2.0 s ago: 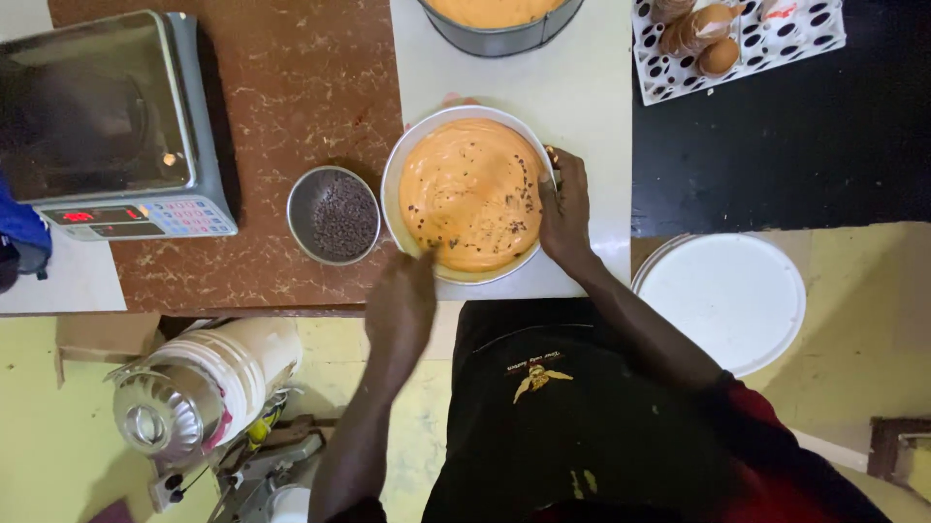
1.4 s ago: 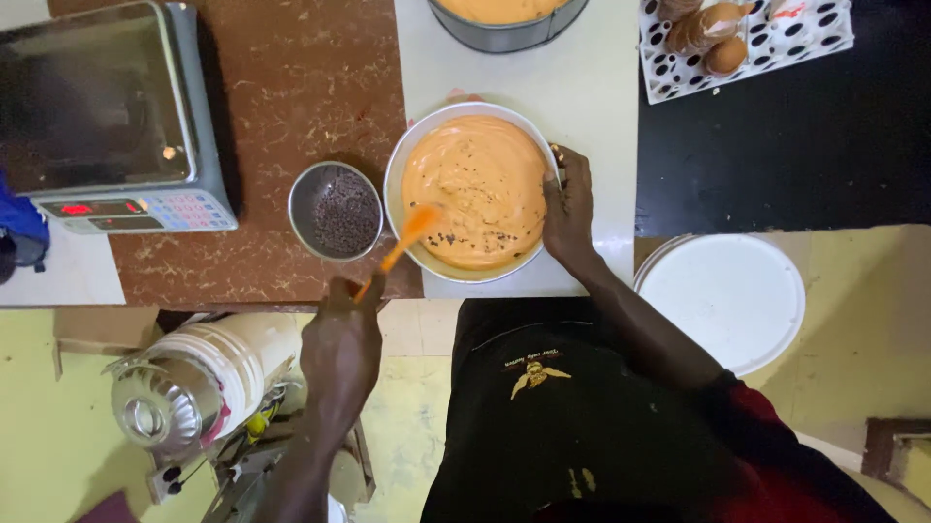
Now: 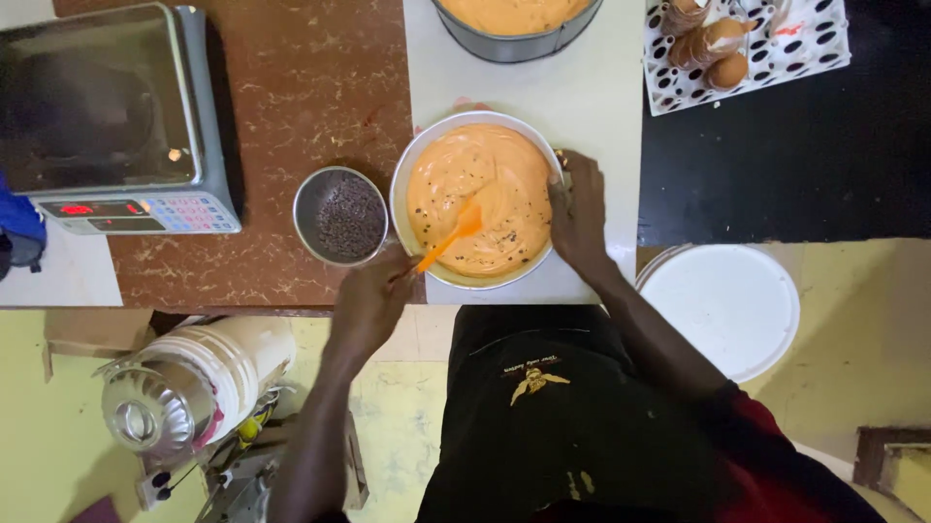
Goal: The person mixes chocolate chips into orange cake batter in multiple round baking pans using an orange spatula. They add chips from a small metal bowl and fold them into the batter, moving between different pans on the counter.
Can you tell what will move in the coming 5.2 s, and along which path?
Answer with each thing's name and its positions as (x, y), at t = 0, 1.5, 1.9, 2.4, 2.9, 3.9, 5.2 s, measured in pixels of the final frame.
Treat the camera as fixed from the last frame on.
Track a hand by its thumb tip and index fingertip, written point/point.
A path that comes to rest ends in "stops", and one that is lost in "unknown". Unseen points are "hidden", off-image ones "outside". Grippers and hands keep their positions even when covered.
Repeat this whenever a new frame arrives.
orange spatula: (448, 241) (462, 235) (469, 236) (504, 236) (491, 268) (473, 246) (526, 271)
left hand: (417, 275)/(424, 263) (478, 304)/(463, 267) (460, 317)/(451, 271) (485, 306)/(487, 267) (468, 339)/(472, 307) (470, 306)/(467, 274) (500, 323)/(506, 300)
right hand: (553, 179)/(554, 157) (583, 184)/(573, 165) stops

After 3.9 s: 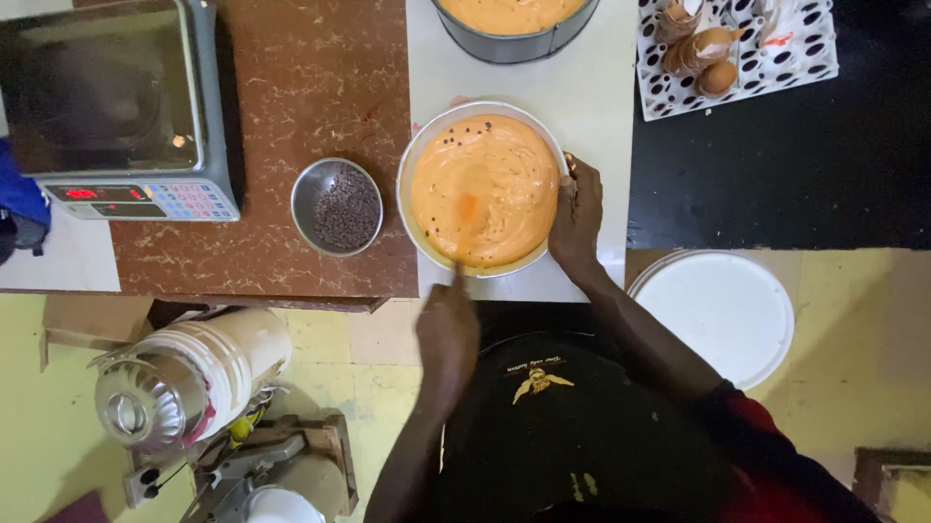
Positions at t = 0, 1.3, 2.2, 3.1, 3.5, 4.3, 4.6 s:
orange spatula: (464, 237) (515, 262) (413, 252) (485, 253) (415, 227) (416, 237) (418, 234)
left hand: (459, 296)/(457, 265) (488, 312)/(495, 290) (383, 312)/(391, 277) (432, 304)/(454, 281) (379, 295)/(388, 285) (398, 299)/(399, 283) (411, 297)/(403, 279)
right hand: (572, 174)/(563, 158) (571, 175)/(561, 159) (569, 177)/(564, 155) (572, 174)/(562, 157) (571, 176)/(563, 158) (569, 176)/(563, 160) (562, 190)/(584, 169)

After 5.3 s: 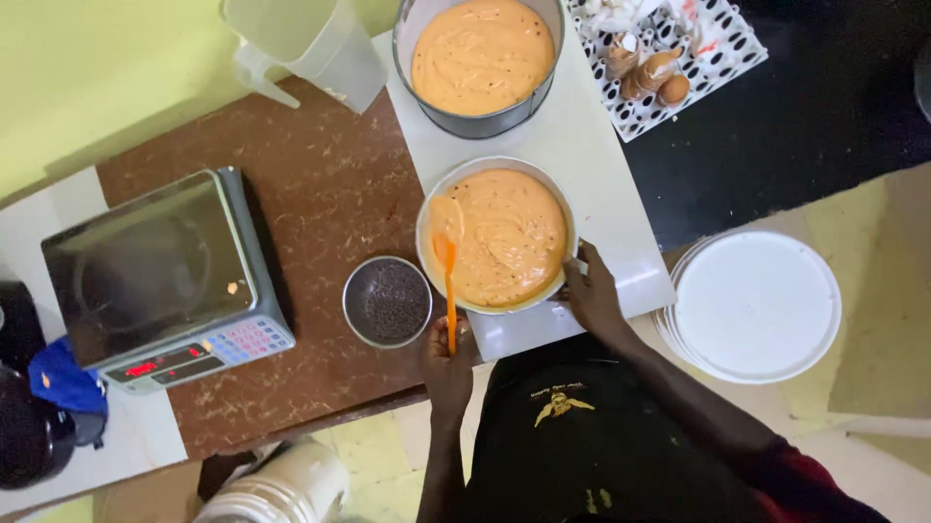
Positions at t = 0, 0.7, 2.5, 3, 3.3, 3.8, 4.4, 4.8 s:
orange spatula: (449, 276) (346, 255) hidden (339, 314) (314, 368) (347, 343) (420, 301) (487, 283)
light silver round pan of batter: (496, 234) (420, 197) (405, 193) stops
gray round pan of batter: hidden hidden (916, 159) (614, 246) (560, 258) (546, 264) stops
left hand: (462, 325)/(459, 320) (374, 317)/(385, 307) unknown
right hand: (567, 254)/(569, 239) (479, 237)/(494, 221) (911, 231)/(907, 227) (689, 308)/(681, 281) (624, 303)/(620, 277) (499, 354)/(483, 344) (446, 335)/(437, 331) (504, 313)/(491, 308)

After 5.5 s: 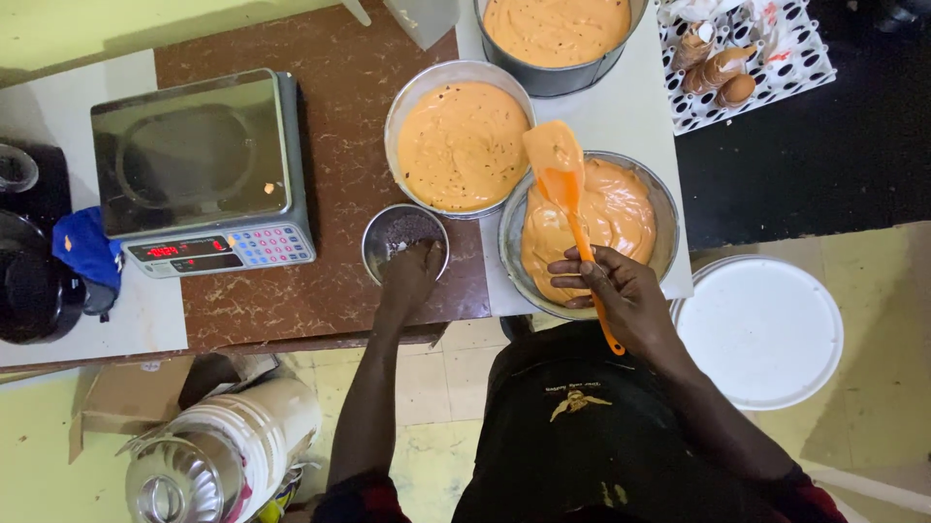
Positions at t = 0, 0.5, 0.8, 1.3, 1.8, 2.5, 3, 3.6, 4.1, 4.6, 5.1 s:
orange spatula: (577, 232) (624, 238) (680, 223) (737, 210) (696, 215) (689, 211) (704, 211) (740, 212) (758, 218) (750, 209) (664, 204)
left hand: (442, 241)/(434, 262) (395, 256)/(398, 238) (455, 242)/(456, 228) (592, 206)/(592, 196) (482, 229)/(491, 222) (448, 224)/(437, 237) (378, 231)/(388, 244) (590, 215)/(578, 227) (562, 206)/(561, 202) (578, 215)/(567, 216) (599, 230)/(600, 217)
right hand: (586, 263)/(569, 255) (634, 271)/(613, 260) (687, 255)/(662, 248) (742, 244)/(711, 236) (706, 246)/(680, 238) (697, 242)/(672, 235) (712, 240)/(686, 234) (745, 245)/(716, 236) (763, 247)/(733, 238) (758, 240)/(728, 232) (667, 229)/(642, 219)

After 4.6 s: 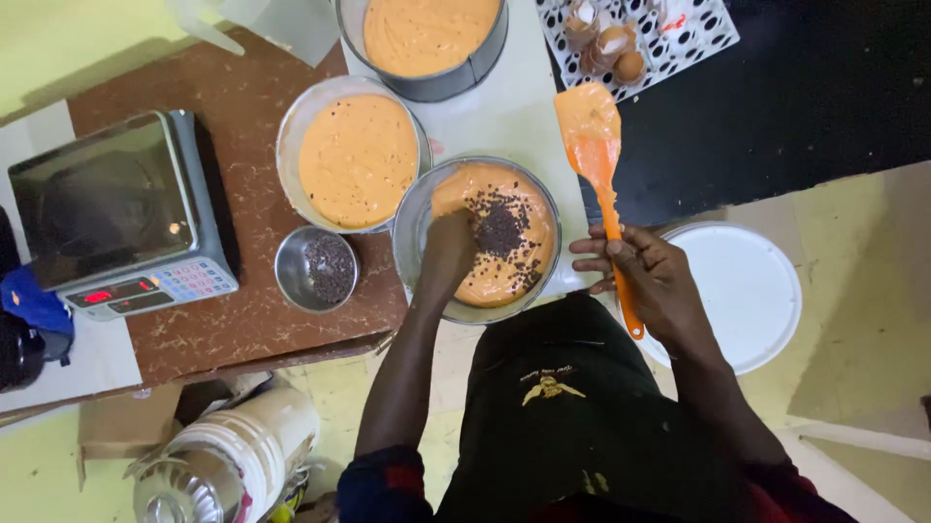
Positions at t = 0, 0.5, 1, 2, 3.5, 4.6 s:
orange spatula: (607, 206) (529, 209) (445, 238) (430, 266) (473, 273) (436, 253)
left hand: (476, 220)/(472, 220) (481, 238)/(482, 224) (439, 298)/(430, 266) (420, 338)/(421, 301) (446, 321)/(451, 307) (396, 303)/(401, 296)
right hand: (613, 238)/(594, 229) (531, 234)/(516, 224) (481, 248)/(477, 224) (542, 207)/(540, 186) (549, 204)/(539, 180) (520, 180)/(519, 162)

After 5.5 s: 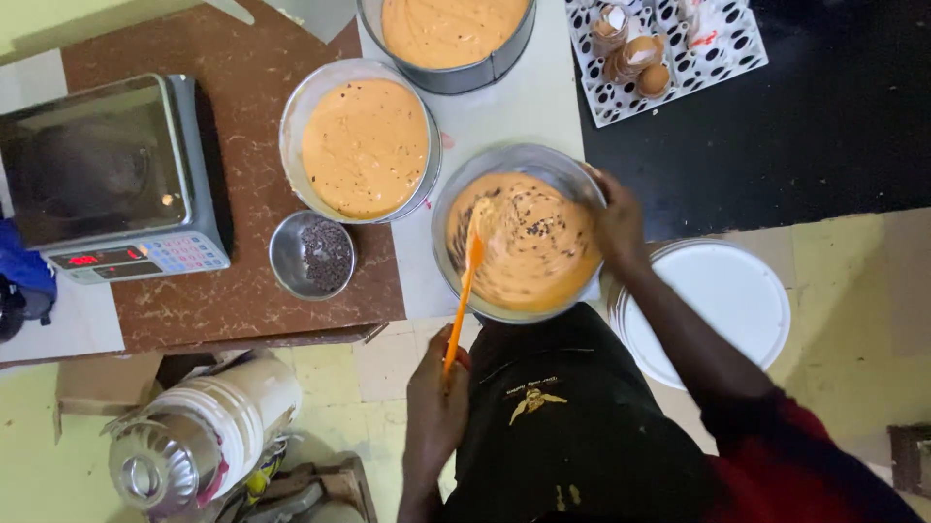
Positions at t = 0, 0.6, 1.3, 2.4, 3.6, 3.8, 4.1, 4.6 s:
orange spatula: (467, 283) (456, 271) (494, 279) (492, 250) (473, 290) (442, 249) (514, 276) (466, 276)
gray round pan of batter: (521, 232) (494, 219) stops
left hand: (456, 367)/(460, 336) (458, 321)/(449, 287) (471, 345)/(477, 300) (472, 317)/(474, 281) (446, 343)/(454, 312) (435, 318)/(428, 283) (469, 335)/(476, 301) (454, 334)/(451, 308)
right hand: (579, 184)/(575, 174) (569, 230)/(578, 201) stops

